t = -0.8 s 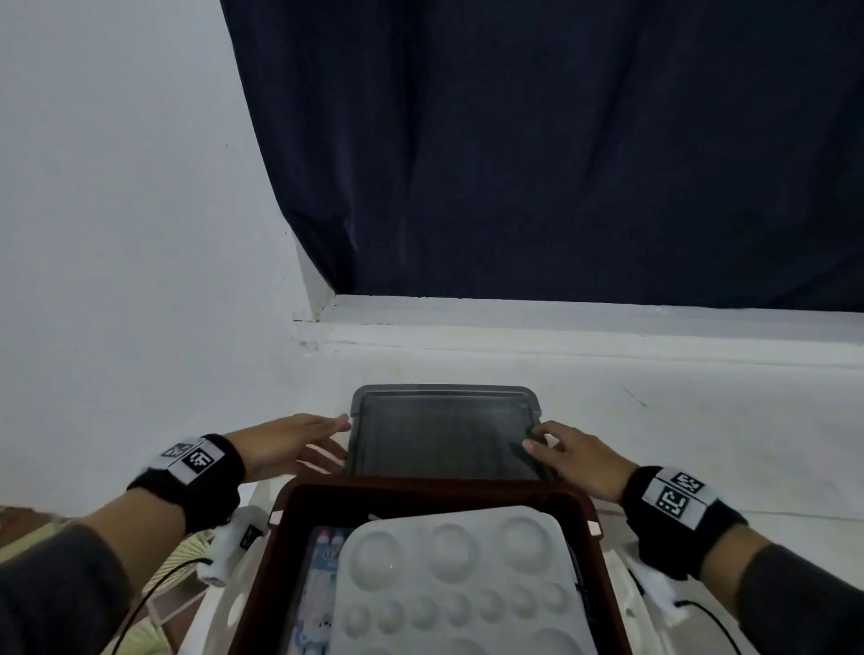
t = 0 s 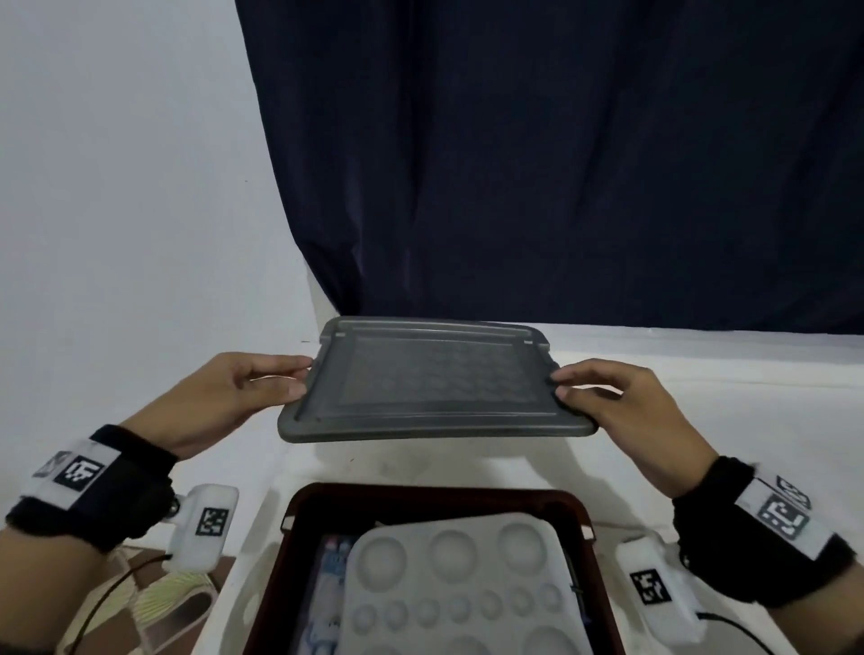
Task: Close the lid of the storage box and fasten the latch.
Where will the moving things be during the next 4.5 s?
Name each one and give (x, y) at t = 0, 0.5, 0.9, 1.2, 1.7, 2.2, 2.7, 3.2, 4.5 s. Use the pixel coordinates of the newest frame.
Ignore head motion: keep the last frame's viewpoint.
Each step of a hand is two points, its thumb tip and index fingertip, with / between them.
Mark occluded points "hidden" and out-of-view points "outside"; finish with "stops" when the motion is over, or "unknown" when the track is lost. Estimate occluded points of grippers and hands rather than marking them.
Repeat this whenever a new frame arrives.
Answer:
grey plastic lid: (436, 380) (433, 557) (429, 634) (429, 637) (439, 627) (437, 630) (438, 634) (435, 633) (429, 635)
brown storage box with white latches: (435, 594) (435, 594) (435, 594) (435, 594) (435, 594) (435, 594) (435, 594) (435, 594) (442, 648)
left hand: (303, 390)/(316, 363) (258, 599)/(272, 533) outside/(265, 605) outside/(261, 616) (254, 638)/(246, 576) (253, 653)/(282, 597) outside/(266, 586) outside/(284, 571) outside/(498, 641)
right hand: (561, 390)/(555, 383) (612, 566)/(592, 540) outside/(587, 575) (602, 615)/(605, 586) (598, 589)/(604, 554) (608, 602)/(582, 585) (606, 620)/(589, 596) (607, 614)/(602, 562) (599, 588)/(608, 564)

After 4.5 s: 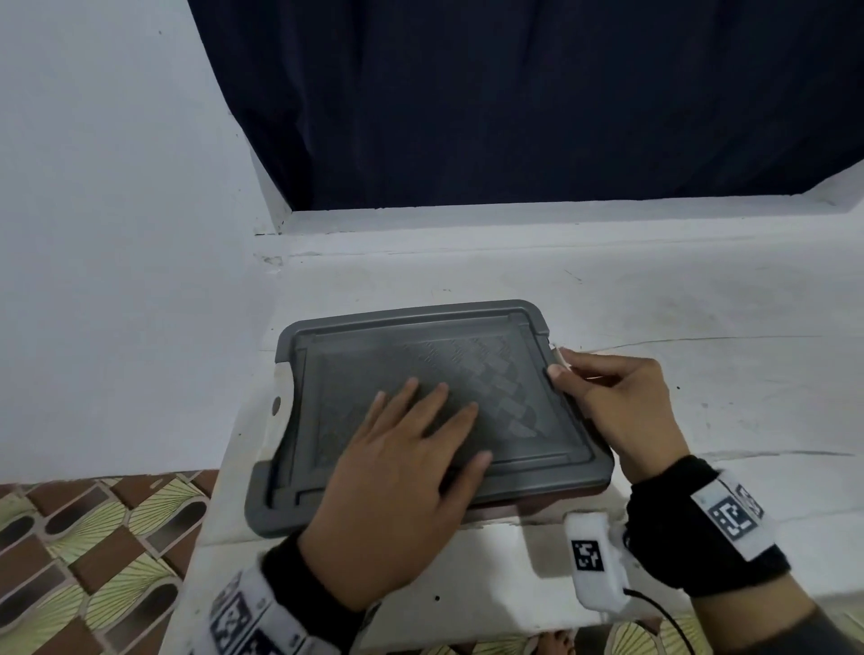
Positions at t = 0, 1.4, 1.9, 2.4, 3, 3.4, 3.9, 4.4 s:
grey plastic lid: (423, 409) (447, 407) (422, 406) (431, 408) (430, 413) (431, 410) (430, 410) (422, 390)
brown storage box with white latches: (428, 466) (429, 464) (427, 467) (432, 466) (431, 471) (433, 468) (433, 468) (428, 448)
left hand: (485, 454)/(478, 397) (599, 501)/(589, 460) (503, 430)/(496, 395) (281, 394)/(263, 429) (288, 397)/(288, 383) (292, 419)/(293, 369) (320, 428)/(298, 370) (318, 403)/(293, 359)
right hand: (551, 364)/(557, 349) (565, 375)/(559, 391) (547, 353)/(554, 345) (542, 355)/(552, 381) (544, 360)/(531, 372) (538, 355)/(537, 352) (540, 377)/(546, 336) (536, 353)/(543, 337)

